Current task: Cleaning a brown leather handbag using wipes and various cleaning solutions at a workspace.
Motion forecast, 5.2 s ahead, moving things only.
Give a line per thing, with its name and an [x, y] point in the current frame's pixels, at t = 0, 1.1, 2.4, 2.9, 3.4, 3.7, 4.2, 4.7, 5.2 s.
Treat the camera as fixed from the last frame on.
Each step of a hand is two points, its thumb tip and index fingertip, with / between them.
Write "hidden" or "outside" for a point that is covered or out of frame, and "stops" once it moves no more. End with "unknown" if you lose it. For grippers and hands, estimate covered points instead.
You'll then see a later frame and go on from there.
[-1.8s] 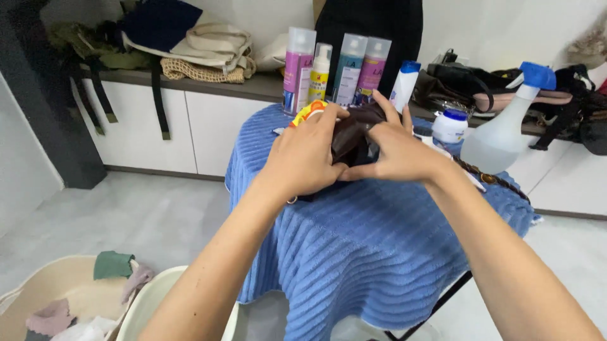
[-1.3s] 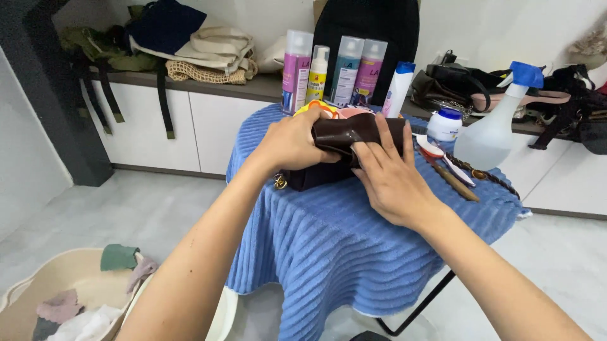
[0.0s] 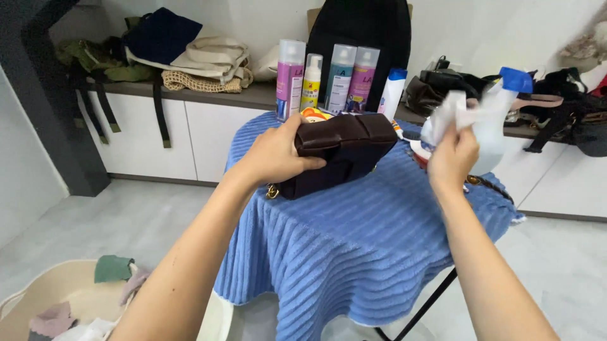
brown leather handbag: [338, 153] [348, 151] [360, 155] [358, 156] [356, 158] [356, 156] [353, 157] [349, 159] [354, 161]
white wipe: [457, 114] [365, 170] [413, 149] [419, 156] [420, 164] [421, 152] [413, 150] [368, 155] [412, 157]
left hand: [323, 164]/[310, 127] [345, 160]/[349, 118] [351, 168]/[368, 139] [348, 172]/[369, 142] [343, 175]/[370, 149] [340, 171]/[368, 145] [337, 174]/[366, 148] [338, 168]/[351, 144] [341, 172]/[359, 146]
right hand: [451, 119]/[444, 121] [387, 178]/[367, 171] [423, 136]/[421, 129] [422, 135]/[414, 129] [409, 156]/[402, 105] [408, 156]/[422, 111] [417, 156]/[414, 125] [391, 153]/[377, 111] [422, 136]/[432, 155]

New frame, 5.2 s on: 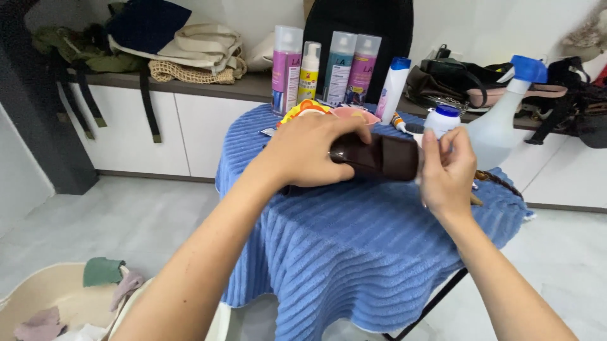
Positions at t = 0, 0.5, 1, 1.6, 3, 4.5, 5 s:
brown leather handbag: [362, 159] [349, 130] [373, 138] [333, 148] [308, 138] [305, 141] [368, 175]
white wipe: [420, 153] [434, 153] [406, 145] [348, 129] [336, 97] [383, 162] [402, 178]
left hand: [348, 171]/[367, 143] [314, 138]/[329, 72] [348, 159]/[367, 100] [350, 173]/[338, 103] [324, 146]/[286, 78] [307, 129]/[243, 76] [329, 147]/[282, 110]
right hand: [431, 131]/[441, 151] [439, 146]/[463, 141] [430, 142]/[433, 116] [367, 161]/[342, 132] [283, 150]/[306, 78] [373, 165]/[371, 145] [395, 180]/[399, 156]

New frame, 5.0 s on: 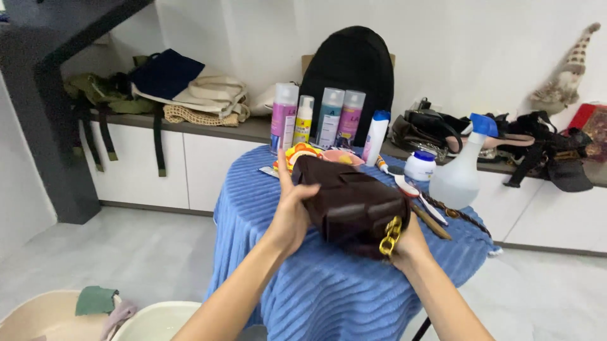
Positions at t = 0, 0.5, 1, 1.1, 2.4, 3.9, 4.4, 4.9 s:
brown leather handbag: [351, 207] [370, 188] [326, 175] [318, 175] [318, 174] [326, 201] [303, 188] hidden
white wipe: [382, 211] [398, 222] [347, 144] [331, 149] hidden [384, 194] [172, 240] [141, 259]
left hand: [317, 182]/[281, 152] [365, 200]/[361, 147] [348, 168]/[328, 119] [332, 167]/[314, 120] [328, 179]/[310, 117] [348, 221]/[351, 183] [206, 237]/[208, 227] [156, 253]/[157, 257]
right hand: [375, 212]/[378, 192] [392, 206]/[401, 195] [352, 158]/[346, 156] [333, 163]/[328, 153] [294, 179]/[297, 111] [382, 184]/[380, 186] [201, 237]/[191, 220] [177, 264]/[180, 255]

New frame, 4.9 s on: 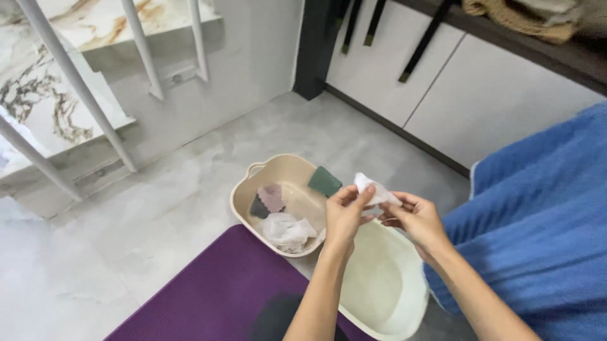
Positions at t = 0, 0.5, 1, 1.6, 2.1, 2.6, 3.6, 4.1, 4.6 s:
white wipe: [374, 192] [312, 176] [292, 179] [268, 195] [266, 199] [284, 182] [286, 188] stops
pink and gray two-sided cloth: [267, 201] [267, 201] [267, 201] [267, 201] [267, 201] [267, 201] [304, 213] [337, 228] [327, 213]
left hand: [376, 188]/[369, 190] [279, 193]/[274, 189] [260, 205]/[255, 207] [254, 207]/[253, 206] [255, 212]/[253, 211] [250, 213]/[248, 211] [288, 182]/[279, 180] [311, 208]/[310, 222] [276, 192]/[273, 177]
right hand: [382, 206]/[383, 196] [324, 176]/[325, 170] [302, 175]/[310, 165] [298, 179]/[301, 187] [269, 215]/[270, 216] [289, 188]/[294, 184] [298, 173]/[273, 194] [365, 192]/[360, 205] [355, 194]/[367, 198]

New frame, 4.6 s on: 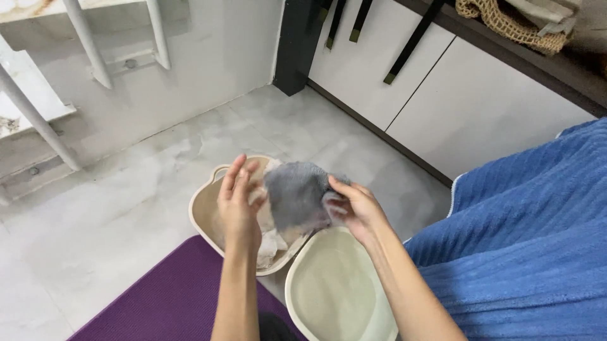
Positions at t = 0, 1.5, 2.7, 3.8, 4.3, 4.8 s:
pink and gray two-sided cloth: [302, 196] outside hidden hidden hidden hidden
left hand: [245, 173]/[244, 158] outside unknown
right hand: [328, 179]/[347, 185] outside outside outside unknown

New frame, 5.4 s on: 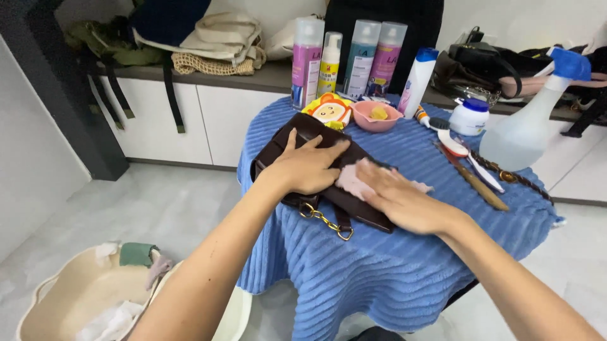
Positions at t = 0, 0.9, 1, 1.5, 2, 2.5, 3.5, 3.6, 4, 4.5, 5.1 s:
brown leather handbag: [321, 176] [323, 177] [323, 177] [325, 179] [321, 178] [325, 179] [336, 180] [332, 177] [323, 176] stops
pink and gray two-sided cloth: [362, 180] [371, 184] [378, 182] [377, 184] [355, 158] [412, 169] [397, 168] stops
left hand: [337, 170]/[346, 149] [333, 171]/[345, 163] [333, 172]/[345, 164] [325, 168]/[337, 155] [326, 167]/[339, 159] [334, 167]/[340, 161] [348, 120]/[341, 134] [308, 114]/[301, 134] [212, 222]/[214, 226] [334, 172]/[335, 171] [338, 178]/[327, 179]
right hand: [362, 195]/[353, 170] [389, 193]/[366, 184] [392, 183]/[376, 179] [386, 189]/[364, 171] [343, 187]/[330, 165] [419, 159]/[406, 147] [387, 182]/[381, 168] stops

